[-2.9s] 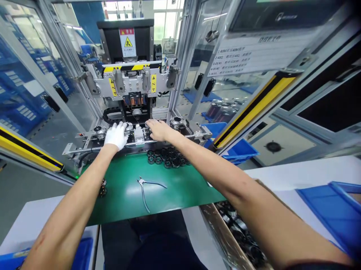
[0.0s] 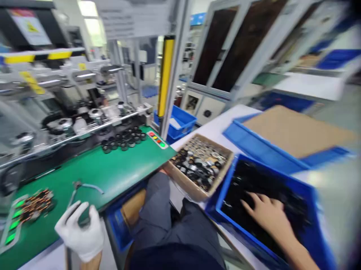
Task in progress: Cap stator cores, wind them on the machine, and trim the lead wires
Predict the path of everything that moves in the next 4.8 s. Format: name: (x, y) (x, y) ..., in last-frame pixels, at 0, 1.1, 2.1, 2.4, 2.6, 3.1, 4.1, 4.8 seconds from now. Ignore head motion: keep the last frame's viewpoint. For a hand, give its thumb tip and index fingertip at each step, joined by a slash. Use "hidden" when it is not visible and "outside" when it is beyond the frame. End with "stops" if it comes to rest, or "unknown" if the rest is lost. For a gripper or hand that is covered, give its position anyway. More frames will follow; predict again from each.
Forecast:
silver stator core: hidden hidden (222, 167) (227, 162) (227, 162) (228, 163) (235, 161) (231, 158)
handful of black plastic caps: hidden (270, 195) (250, 165) (245, 167) (247, 168) (249, 169) (259, 168) (258, 168)
left hand: (95, 203)/(90, 201) (217, 154)/(213, 149) (222, 151)/(222, 156) (228, 154)/(229, 156) (230, 153)/(232, 157) (231, 155)/(232, 159) (236, 152)/(236, 153) (236, 157)/(232, 152)
right hand: (241, 193)/(244, 193) (264, 183)/(257, 181) (233, 164)/(238, 157) (231, 168)/(236, 161) (232, 168)/(235, 160) (234, 168)/(234, 162) (244, 164)/(245, 159) (247, 160)/(243, 158)

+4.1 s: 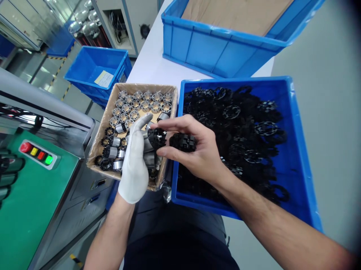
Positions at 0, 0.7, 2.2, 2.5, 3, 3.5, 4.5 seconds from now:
silver stator core: (148, 141) (145, 134) hidden hidden hidden hidden hidden
handful of black plastic caps: (182, 142) (185, 135) (173, 141) (177, 144) (181, 146) (185, 148) (185, 144)
left hand: (135, 128)/(150, 118) (148, 130)/(145, 117) (138, 129)/(155, 124) (140, 126)/(157, 127) (139, 128)/(160, 128) (134, 132)/(152, 129) (130, 124)/(143, 126)
right hand: (152, 154)/(157, 133) (161, 132)/(160, 124) (160, 140)/(152, 140) (160, 141)/(153, 144) (163, 142)/(152, 147) (161, 143)/(152, 143) (151, 157)/(152, 134)

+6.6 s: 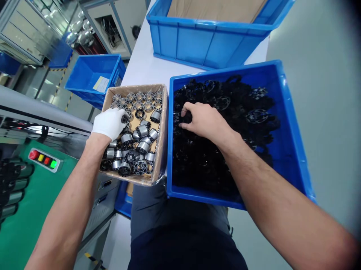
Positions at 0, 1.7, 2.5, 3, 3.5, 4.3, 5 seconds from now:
silver stator core: (125, 119) (137, 141) (119, 147) (129, 143) (139, 139) (138, 142) (123, 117)
handful of black plastic caps: (187, 117) (164, 137) (166, 134) (169, 135) (167, 134) (164, 138) (175, 117)
left hand: (124, 122)/(124, 117) (128, 135)/(141, 123) (107, 126)/(125, 140) unknown
right hand: (182, 125)/(181, 117) (139, 157)/(141, 134) (143, 151)/(140, 129) (141, 152)/(155, 140) (140, 153)/(142, 130) (140, 162)/(142, 139) (162, 123)/(165, 109)

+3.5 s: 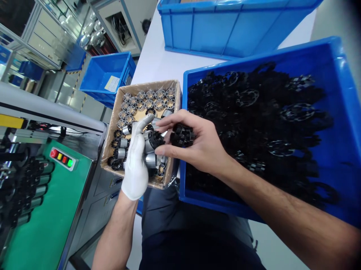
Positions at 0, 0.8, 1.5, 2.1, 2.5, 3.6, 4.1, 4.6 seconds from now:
silver stator core: (149, 141) (149, 144) (133, 116) hidden hidden hidden hidden hidden
silver stator core: hidden hidden hidden (132, 125) (146, 141) (149, 141) (142, 146) (145, 143)
handful of black plastic caps: (182, 136) (178, 140) (190, 116) (172, 132) (180, 132) (180, 140) (177, 140) (177, 139)
left hand: (139, 135)/(151, 116) (145, 139)/(157, 122) (137, 121)/(134, 109) (132, 117)/(136, 114) (133, 132)/(150, 124) (141, 134)/(156, 122) (126, 134)/(151, 135) (133, 129)/(148, 132)
right hand: (151, 157)/(153, 132) (151, 167)/(154, 141) (175, 122)/(179, 106) (156, 150)/(159, 127) (158, 149)/(157, 133) (151, 160)/(151, 135) (150, 161)/(156, 146) (149, 153)/(156, 140)

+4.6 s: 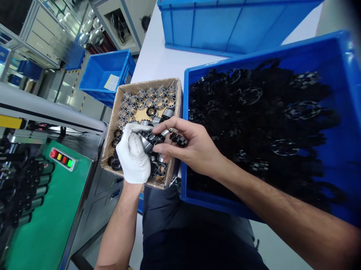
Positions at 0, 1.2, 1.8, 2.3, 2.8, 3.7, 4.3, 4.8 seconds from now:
silver stator core: hidden hidden hidden hidden (130, 111) (141, 151) (138, 144) (146, 144)
handful of black plastic caps: hidden hidden hidden hidden (204, 123) (171, 126) (173, 149) (172, 144)
right hand: (150, 154)/(157, 140) (152, 168)/(152, 140) (188, 112)/(190, 107) (197, 128)/(203, 113) (200, 128)/(197, 123) (166, 129)/(167, 118) (157, 157)/(155, 150) (155, 155)/(152, 134)

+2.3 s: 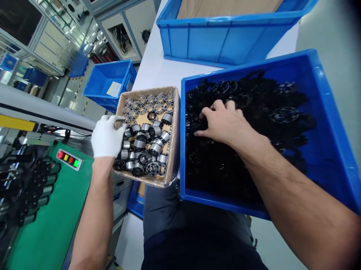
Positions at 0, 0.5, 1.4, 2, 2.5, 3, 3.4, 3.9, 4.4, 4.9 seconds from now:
silver stator core: hidden (133, 116) (145, 151) (142, 144) (149, 144) (152, 144) (147, 146) (146, 143) (149, 143) (152, 144)
handful of black plastic caps: hidden (202, 127) (171, 129) (173, 148) (172, 144) (173, 146) (186, 138) (184, 150) (181, 152) (180, 150)
left hand: (127, 125)/(126, 121) (130, 121)/(133, 117) (147, 137)/(149, 130) (157, 140)/(153, 138) (138, 133)/(149, 129) (146, 137)/(158, 126) (145, 130)/(148, 129) (133, 130)/(147, 130) unknown
right hand: (195, 132)/(201, 118) (198, 132)/(196, 127) (167, 131)/(168, 122) (159, 155)/(157, 149) (157, 153)/(155, 135) (159, 153)/(152, 140) (168, 130)/(164, 137) (158, 151)/(153, 143) (157, 153)/(151, 137) (156, 156)/(156, 139)

